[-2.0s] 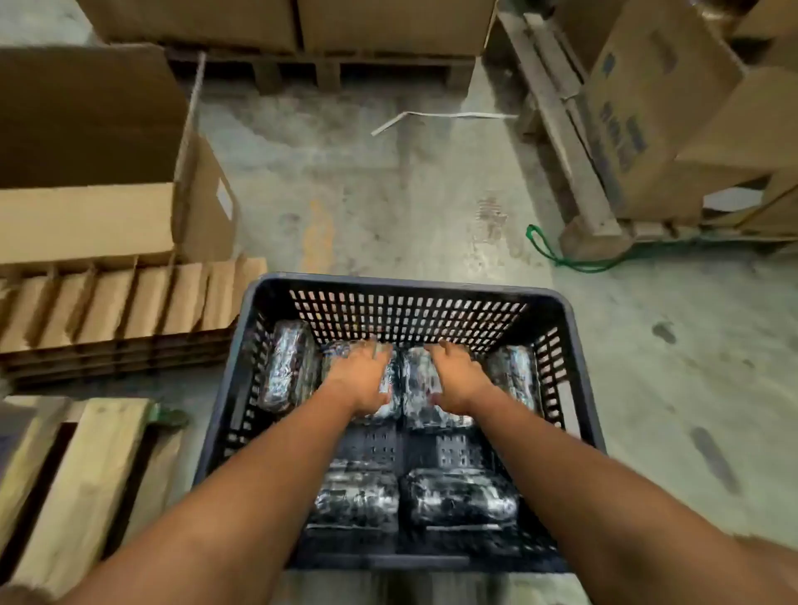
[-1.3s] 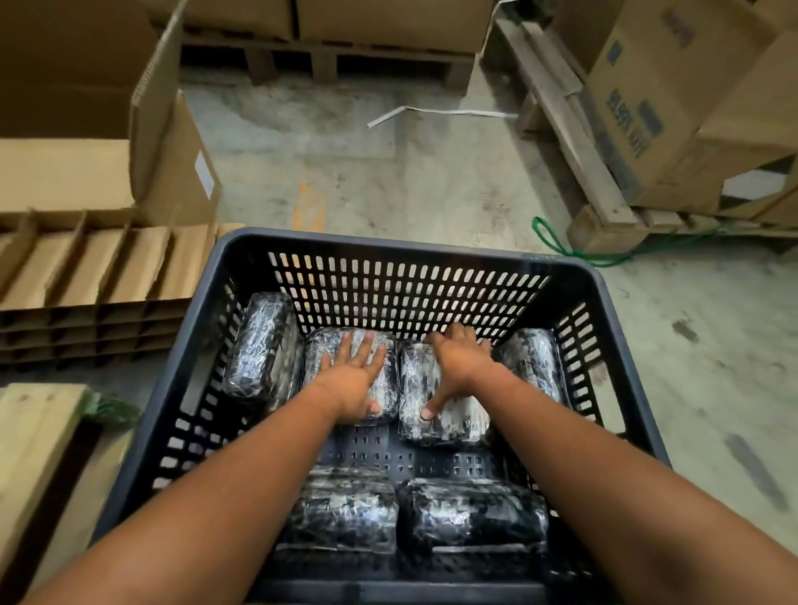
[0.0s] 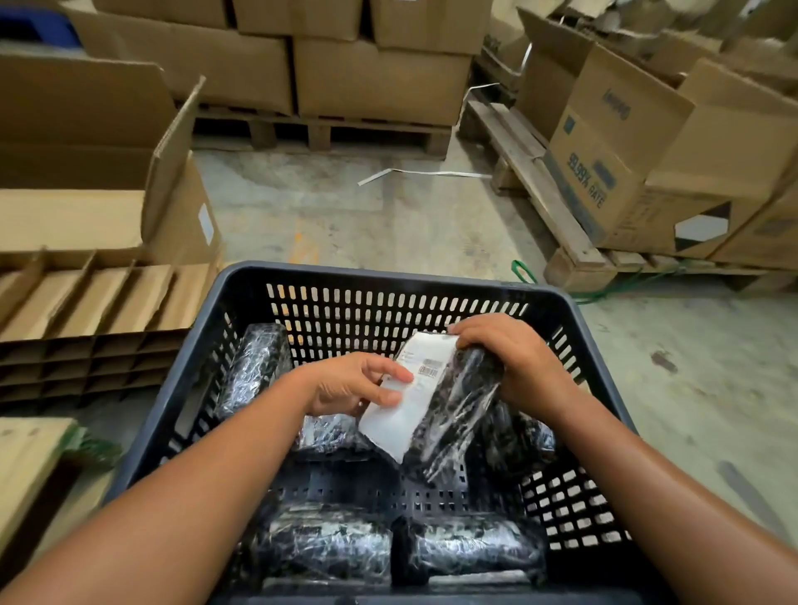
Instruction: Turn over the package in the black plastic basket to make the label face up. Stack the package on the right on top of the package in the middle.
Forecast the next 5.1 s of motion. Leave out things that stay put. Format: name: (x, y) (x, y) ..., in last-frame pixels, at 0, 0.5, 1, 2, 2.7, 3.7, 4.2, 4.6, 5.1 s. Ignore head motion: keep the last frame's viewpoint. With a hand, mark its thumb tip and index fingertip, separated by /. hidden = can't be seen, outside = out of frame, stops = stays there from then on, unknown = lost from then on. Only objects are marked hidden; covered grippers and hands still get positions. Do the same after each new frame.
black plastic-wrapped package with white label: (431, 403) (411, 385) (432, 404) (439, 463) stops
black plastic-wrapped package with white label: (519, 434) (519, 434) (519, 434) (519, 434) (506, 412) (457, 350) (452, 382) (449, 396) (448, 395)
left hand: (399, 407)/(411, 389) (394, 402)/(401, 372) (433, 425)/(419, 350) (425, 460)/(421, 379) (431, 460)/(440, 392) (430, 363)/(409, 278) (452, 396)/(423, 324) (441, 433)/(423, 359) (434, 432)/(414, 357)
right hand: (458, 364)/(457, 335) (435, 414)/(437, 319) (442, 466)/(459, 357) (453, 401)/(462, 356) (494, 402)/(498, 346) (478, 390)/(492, 312) (461, 430)/(476, 337) (457, 439)/(472, 353) (451, 443)/(470, 358)

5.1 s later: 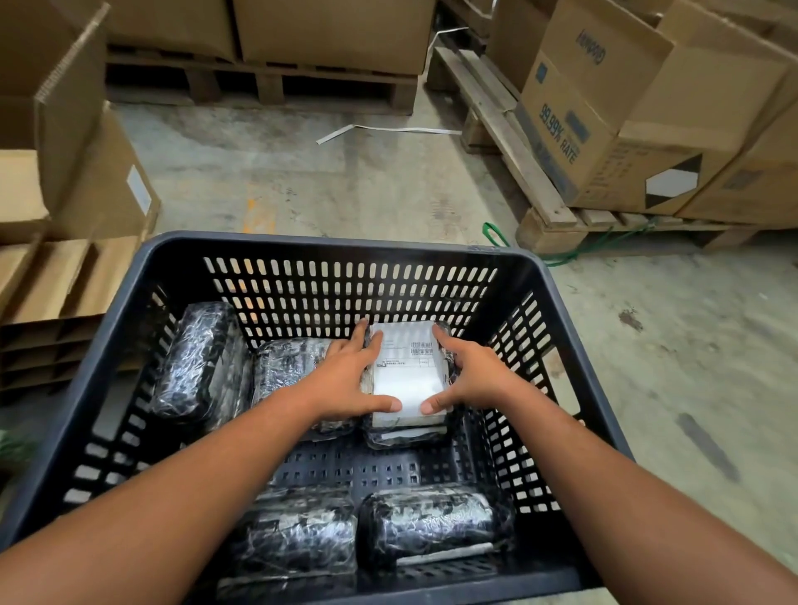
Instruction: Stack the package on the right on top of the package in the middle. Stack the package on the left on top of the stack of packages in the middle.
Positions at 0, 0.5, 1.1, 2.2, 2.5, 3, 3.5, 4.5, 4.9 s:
black plastic-wrapped package with white label: (408, 374) (412, 378) (407, 418) stops
black plastic-wrapped package with white label: (435, 525) (435, 525) (423, 493) (430, 364) (414, 353) (411, 353) (413, 353) (408, 359) (408, 359)
left hand: (401, 408)/(379, 330) (395, 417)/(392, 345) (383, 419)/(389, 348) (396, 383)/(386, 288) (385, 373)/(371, 293) (405, 406)/(374, 305) (409, 408)/(371, 303) (242, 402)/(235, 302) (221, 405)/(233, 311)
right hand: (419, 418)/(438, 328) (436, 434)/(430, 338) (464, 500)/(420, 452) (457, 354)/(458, 278) (421, 376)/(439, 285) (428, 399)/(448, 301) (427, 397)/(447, 303) (267, 426)/(272, 347) (332, 411)/(252, 384)

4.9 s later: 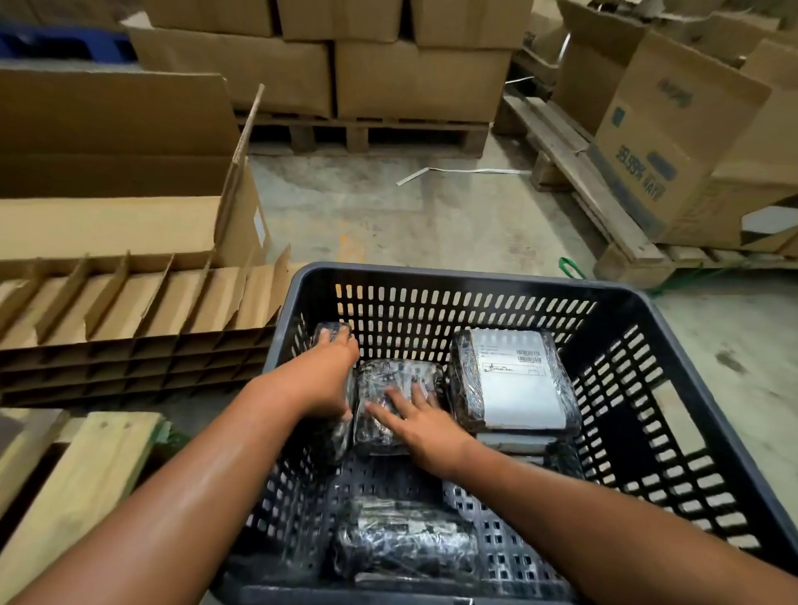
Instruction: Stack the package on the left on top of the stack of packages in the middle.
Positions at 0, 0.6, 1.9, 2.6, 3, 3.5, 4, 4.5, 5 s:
black plastic-wrapped package with white label: (397, 407) (395, 393) (455, 342) (445, 362) (435, 367) (428, 390) (416, 411) (415, 430) (415, 430)
left hand: (346, 414)/(354, 331) (344, 415)/(356, 323) (384, 366)/(421, 292) (401, 431)/(419, 291) (400, 433)/(401, 313) (389, 447)/(397, 339) (366, 433)/(357, 403) (393, 421)/(405, 361) (334, 333)/(340, 278)
right hand: (431, 431)/(364, 399) (396, 424)/(368, 415) (481, 361)/(480, 298) (430, 367)/(446, 317) (437, 437)/(431, 319) (429, 448)/(427, 335) (426, 446)/(434, 391) (425, 427)/(442, 407) (360, 415)/(367, 344)

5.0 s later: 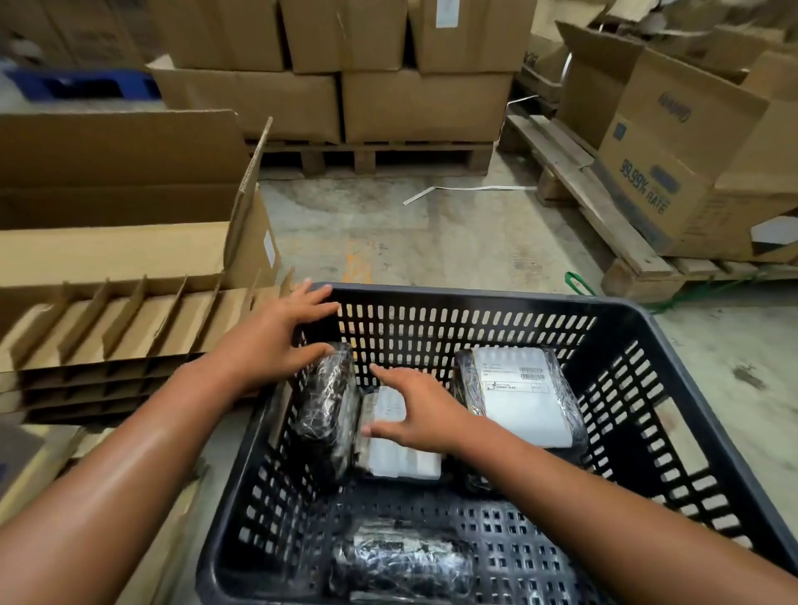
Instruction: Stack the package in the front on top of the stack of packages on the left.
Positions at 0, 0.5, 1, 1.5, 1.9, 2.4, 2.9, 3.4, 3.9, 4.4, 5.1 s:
black plastic-wrapped package with white label: (328, 403) (326, 402) (364, 412) (447, 384) (415, 381) (412, 405) (423, 407) (417, 435) stops
black plastic-wrapped package with white label: (401, 563) (401, 563) (401, 563) (401, 563) (401, 563) (401, 563) (401, 563) (401, 563) (407, 521) (422, 457) (399, 409)
left hand: (331, 351)/(338, 298) (318, 365)/(312, 308) (324, 369)/(318, 309) (426, 394)/(425, 309) (395, 395)/(372, 321) (396, 428)/(364, 351) (384, 436)/(375, 362) (397, 530)/(426, 453) (354, 536)/(393, 466) (389, 436)/(408, 377) (377, 393)/(371, 342)
right hand: (358, 432)/(367, 361) (310, 450)/(337, 372) (412, 416)/(390, 353) (506, 361)/(470, 301) (420, 416)/(440, 322) (419, 469)/(418, 345) (422, 463)/(415, 368) (443, 529)/(419, 463) (441, 524)/(411, 484) (469, 439)/(456, 392) (407, 466)/(429, 348)

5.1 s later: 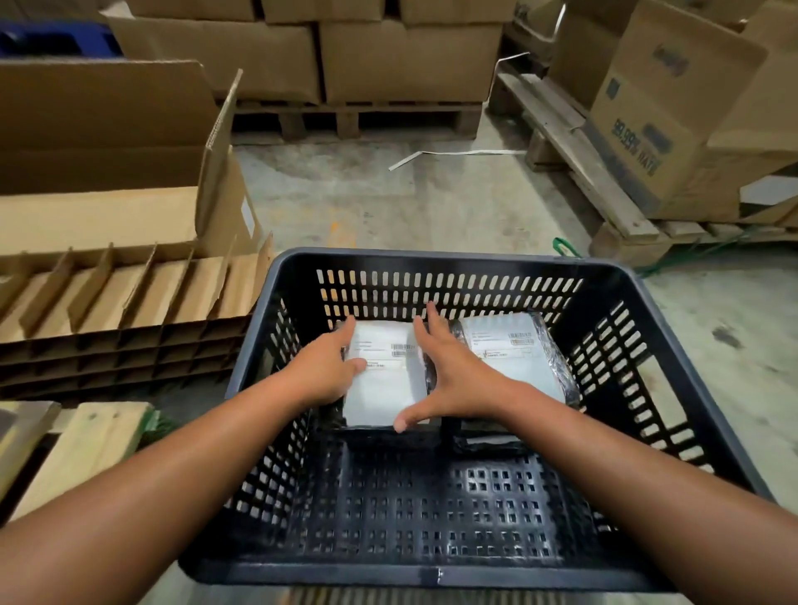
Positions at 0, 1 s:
black plastic-wrapped package with white label: (384, 375) (395, 356)
left hand: (361, 360)/(355, 309) (371, 413)/(358, 305)
right hand: (393, 431)/(414, 313) (396, 406)/(425, 304)

